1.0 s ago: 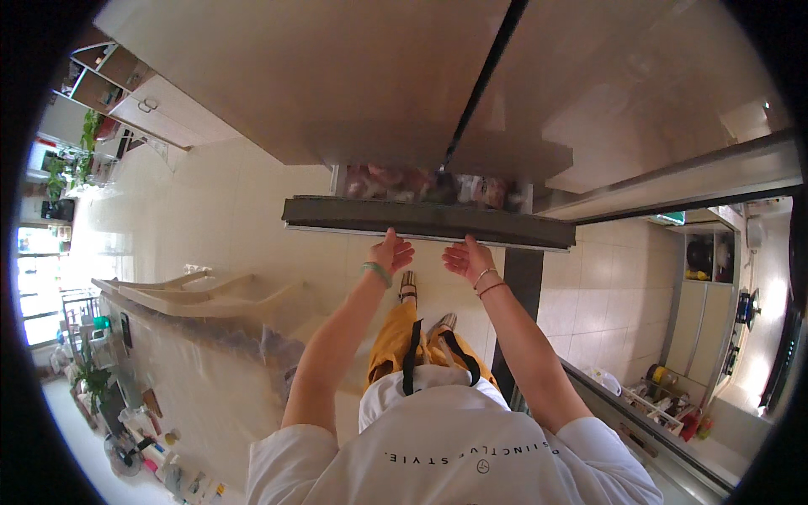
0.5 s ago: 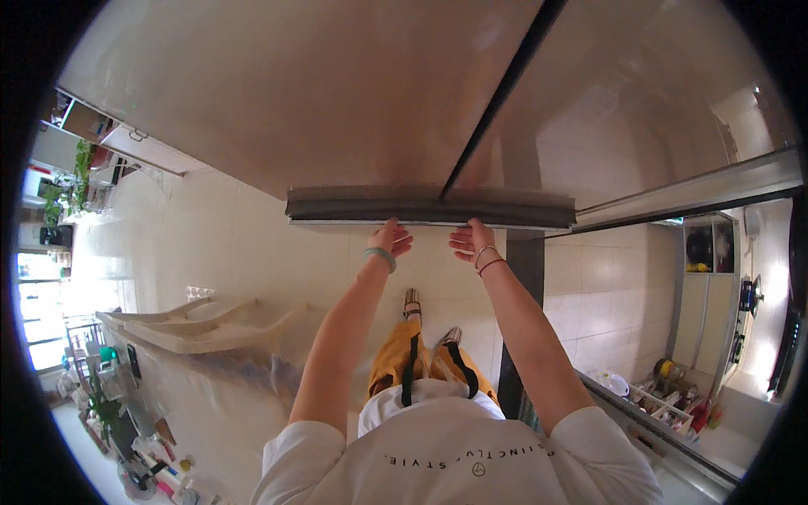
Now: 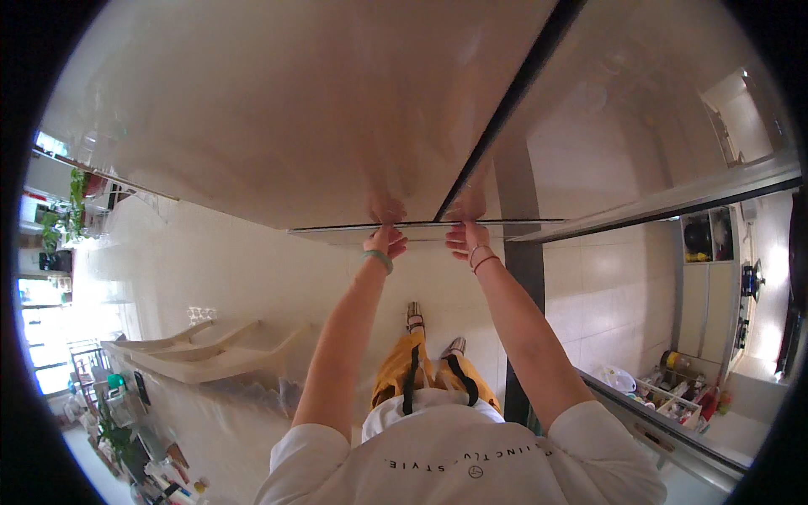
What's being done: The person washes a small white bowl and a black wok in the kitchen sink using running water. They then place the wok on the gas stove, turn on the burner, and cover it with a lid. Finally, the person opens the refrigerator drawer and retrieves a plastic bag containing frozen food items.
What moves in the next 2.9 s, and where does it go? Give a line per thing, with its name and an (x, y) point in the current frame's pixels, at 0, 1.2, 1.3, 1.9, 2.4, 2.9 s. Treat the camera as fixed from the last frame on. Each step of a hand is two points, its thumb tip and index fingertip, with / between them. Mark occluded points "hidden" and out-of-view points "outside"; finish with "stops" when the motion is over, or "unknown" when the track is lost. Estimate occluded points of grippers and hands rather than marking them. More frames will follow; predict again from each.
glossy beige refrigerator door: (303, 107) (303, 73) (300, 67) (304, 56) (247, 69) (110, 217)
glossy beige refrigerator door: (625, 120) (653, 104) (655, 100) (678, 102) (763, 198) (745, 226)
left hand: (389, 222)/(394, 230) (384, 219)/(411, 203) (379, 216)/(406, 198) (374, 225)/(403, 203) (347, 288)/(368, 276) (287, 342)/(293, 330)
right hand: (464, 219)/(452, 229) (497, 220)/(463, 203) (499, 218)/(462, 201) (501, 224)/(465, 208) (533, 283)/(508, 276) (591, 311)/(581, 303)

